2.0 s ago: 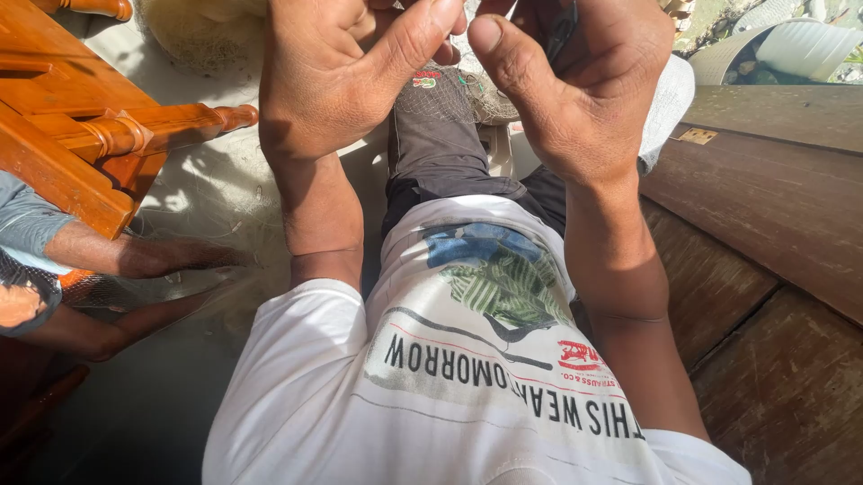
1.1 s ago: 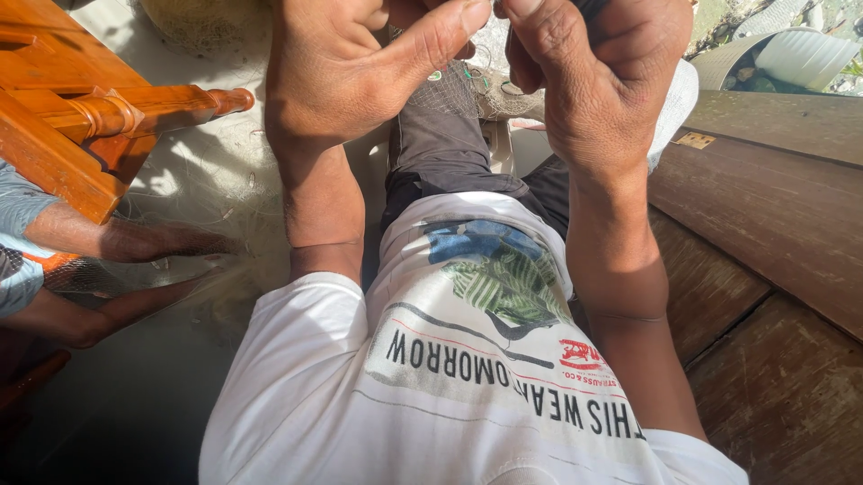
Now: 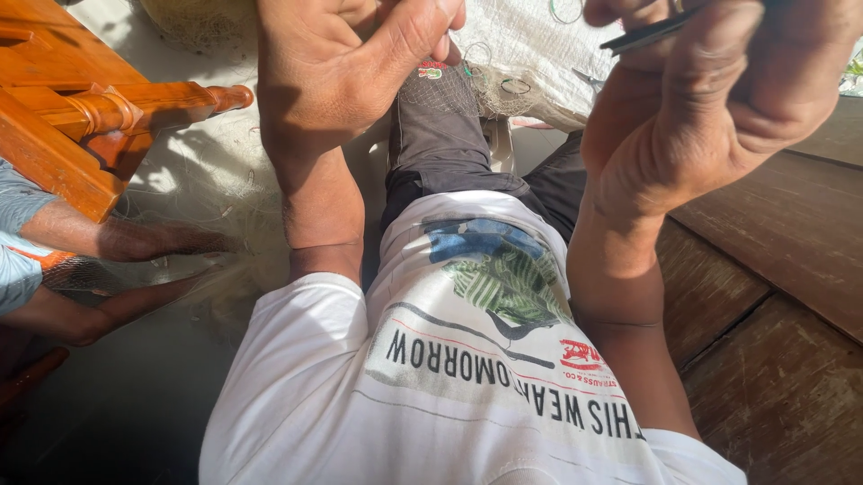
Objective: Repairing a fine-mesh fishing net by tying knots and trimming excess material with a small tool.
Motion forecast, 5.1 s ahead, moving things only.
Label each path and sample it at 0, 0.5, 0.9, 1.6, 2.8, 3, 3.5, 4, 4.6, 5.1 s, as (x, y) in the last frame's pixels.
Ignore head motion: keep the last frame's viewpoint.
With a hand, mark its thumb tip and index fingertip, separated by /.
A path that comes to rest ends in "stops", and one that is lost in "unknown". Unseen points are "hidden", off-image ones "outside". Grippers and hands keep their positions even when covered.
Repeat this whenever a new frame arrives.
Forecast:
small black thread snips: (661, 28) (583, 2) (593, 5) outside (590, 7) (590, 9) (585, 13) (587, 15) (583, 18) (581, 21)
left hand: (450, 5)/(453, 11) outside/(434, 0) unknown
right hand: (717, 15)/outside (540, 4)/outside (523, 20)/(531, 15) (529, 23)/(521, 4) (535, 21)/(535, 11) (539, 24)/(538, 4) (531, 29)/(535, 14) (535, 26)/(549, 33) (530, 27)/(540, 17) (521, 35)/(564, 75)

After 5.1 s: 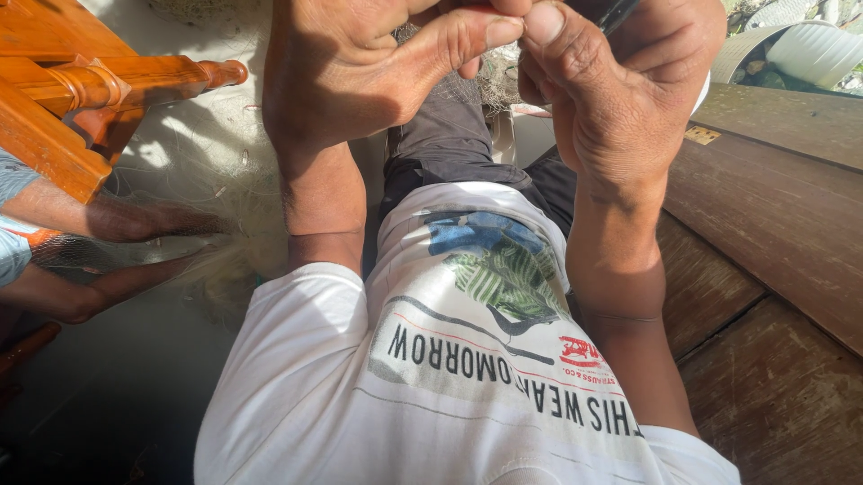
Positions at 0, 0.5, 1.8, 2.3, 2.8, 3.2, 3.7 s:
small black thread snips: (616, 15) (637, 28) (633, 7) (664, 6) (620, 8) (605, 27) (589, 30)
right hand: (551, 27)/(591, 72) (555, 32)/(557, 28) (570, 8)/outside (597, 10)/outside (538, 11)/(552, 0) outside (520, 10)/outside

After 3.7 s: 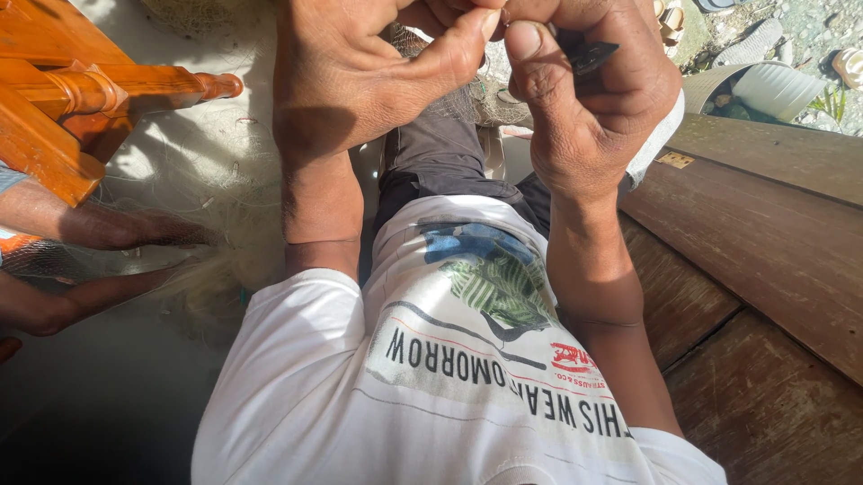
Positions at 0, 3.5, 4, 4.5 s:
small black thread snips: (588, 57) (658, 81) (638, 63) (616, 70)
fine-mesh fishing net: (480, 94) (476, 116) (498, 117) (509, 106)
right hand: (528, 37)/(525, 27) (583, 47)/(574, 35) (554, 34)/(575, 55) (569, 34)/(586, 11)

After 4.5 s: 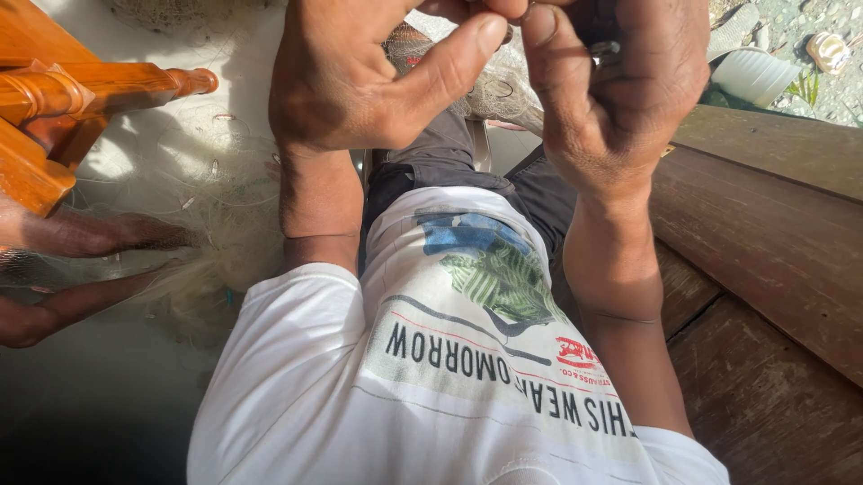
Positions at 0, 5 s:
small black thread snips: (603, 47) (634, 42)
fine-mesh fishing net: (491, 89) (508, 80)
left hand: (492, 35)/(501, 2) (520, 8)/outside

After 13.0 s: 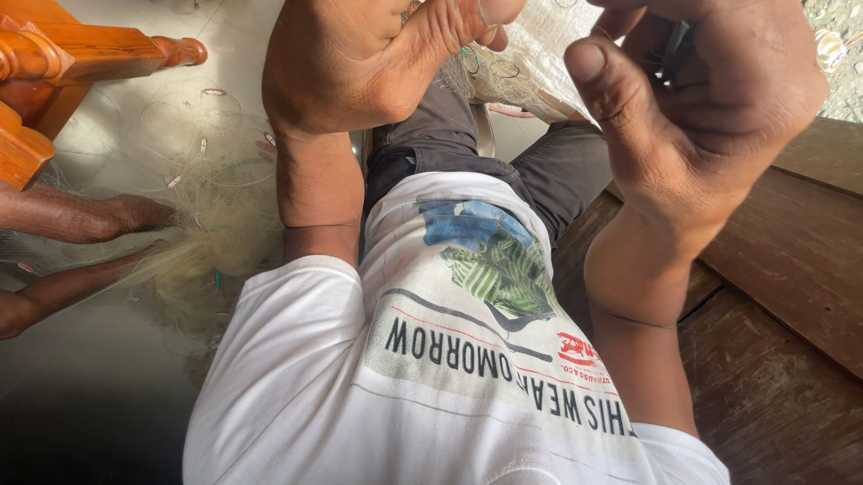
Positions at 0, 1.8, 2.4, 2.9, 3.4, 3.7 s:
small black thread snips: (672, 54) (602, 45) (743, 36) (725, 72) (728, 63) (728, 57)
fine-mesh fishing net: (488, 75) (478, 75) (485, 80) (495, 85) (499, 90) (500, 98)
left hand: outside/(484, 23) (494, 0)/outside (508, 16)/(521, 1) (514, 24)/(523, 19) (494, 53)/(505, 41) (532, 45)/(506, 31)
right hand: (564, 46)/(608, 39) (515, 39)/(544, 39) (691, 37)/(658, 46) (794, 23)/(716, 47) (785, 29)/(710, 30) (783, 31)/(723, 17)

